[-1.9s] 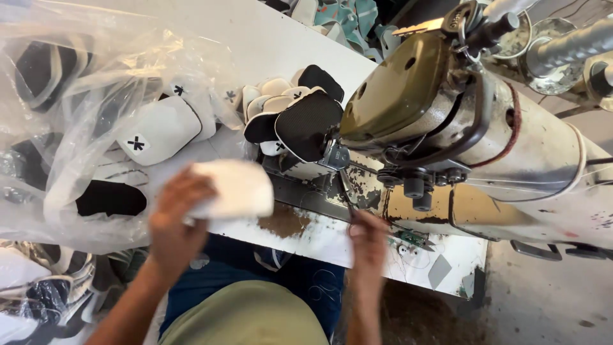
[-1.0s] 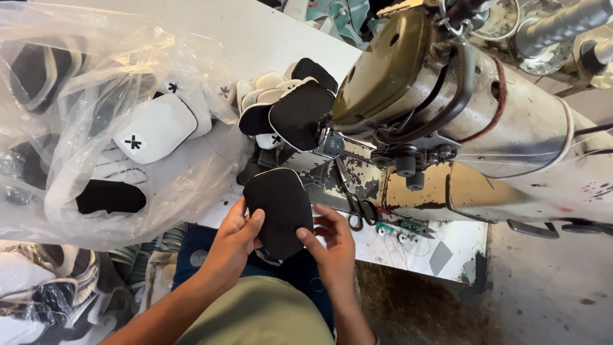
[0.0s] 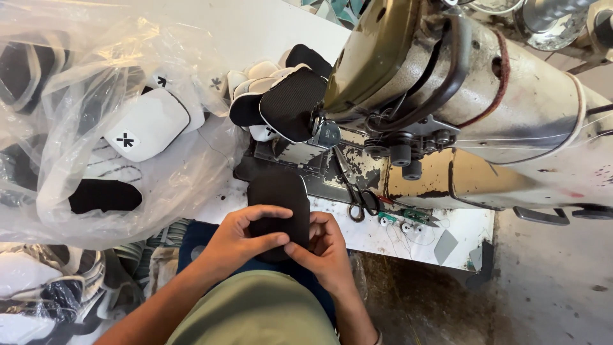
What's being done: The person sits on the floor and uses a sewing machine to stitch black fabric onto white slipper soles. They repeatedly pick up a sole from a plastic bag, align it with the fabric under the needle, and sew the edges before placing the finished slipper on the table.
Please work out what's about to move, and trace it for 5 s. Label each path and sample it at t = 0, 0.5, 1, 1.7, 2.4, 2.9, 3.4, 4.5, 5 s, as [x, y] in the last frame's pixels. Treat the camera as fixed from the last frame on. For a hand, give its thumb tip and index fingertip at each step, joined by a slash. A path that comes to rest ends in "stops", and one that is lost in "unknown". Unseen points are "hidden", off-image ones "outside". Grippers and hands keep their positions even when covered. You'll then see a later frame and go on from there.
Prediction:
black and white padded fabric piece with logo: [279, 211] [286, 202] [282, 162] [286, 131] [271, 133] [276, 151] [289, 131] [300, 102] [300, 102]
black and white padded fabric piece with logo: [147, 125] [147, 125] [147, 125] [147, 125] [147, 125] [147, 125] [147, 125] [146, 133] [260, 207]
left hand: [280, 233]/[289, 215] [303, 227]/[308, 194] [296, 177]/[297, 135] [294, 144]/[310, 106] [282, 148]/[273, 122] [286, 177]/[283, 158] [306, 156]/[304, 131] [150, 155]/[111, 124] [218, 207]/[228, 187]
right hand: [291, 245]/[304, 220] [317, 191]/[314, 185] [314, 155]/[334, 163] [309, 158]/[326, 166] [313, 153]/[332, 162] [320, 150]/[336, 160] [322, 154]/[336, 161] [299, 213]/[312, 199] [282, 222]/[285, 204]

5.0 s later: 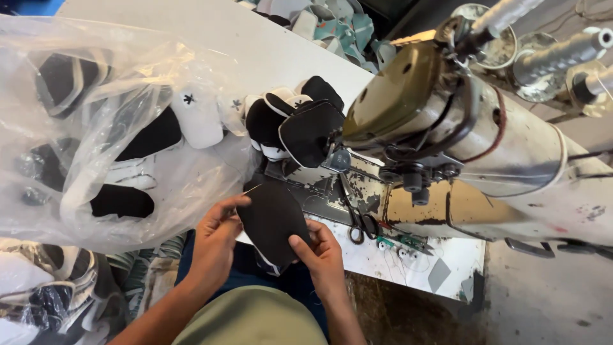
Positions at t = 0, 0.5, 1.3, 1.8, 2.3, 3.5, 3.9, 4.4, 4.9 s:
black and white padded fabric piece with logo: [274, 223] [283, 224] [296, 225] [306, 171] [305, 156] [291, 148] [291, 167] [299, 153] [319, 126]
left hand: [236, 221]/[248, 203] [258, 226]/[270, 209] [303, 258]/[311, 226] [320, 201]/[318, 162] [305, 185]/[318, 149] [291, 161]/[288, 141] [303, 202]/[303, 185] [316, 183]/[315, 162] [318, 150]/[326, 138]
right hand: [294, 239]/[296, 222] [299, 245]/[296, 235] [323, 225]/[322, 217] [331, 169]/[348, 179] [318, 192]/[331, 194] [331, 169]/[343, 183] [331, 171]/[343, 186] [332, 175]/[343, 185] [473, 220]/[498, 234]

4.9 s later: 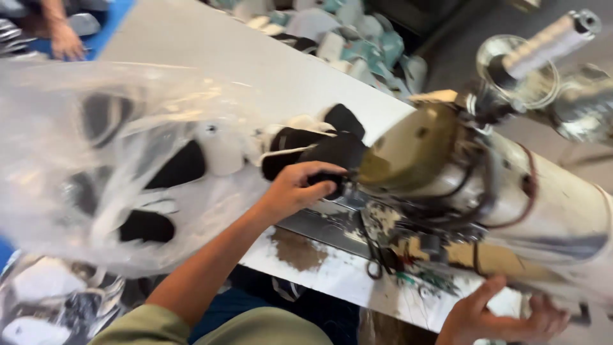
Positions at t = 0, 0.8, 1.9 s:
black and white padded fabric piece: [178, 166] [201, 190] [287, 262]
left hand: [330, 189]/[340, 176] [189, 196]/[173, 178] [285, 284]/[293, 266]
right hand: [501, 273]/[530, 294] [330, 273]/[343, 258] [306, 296]/[307, 291]

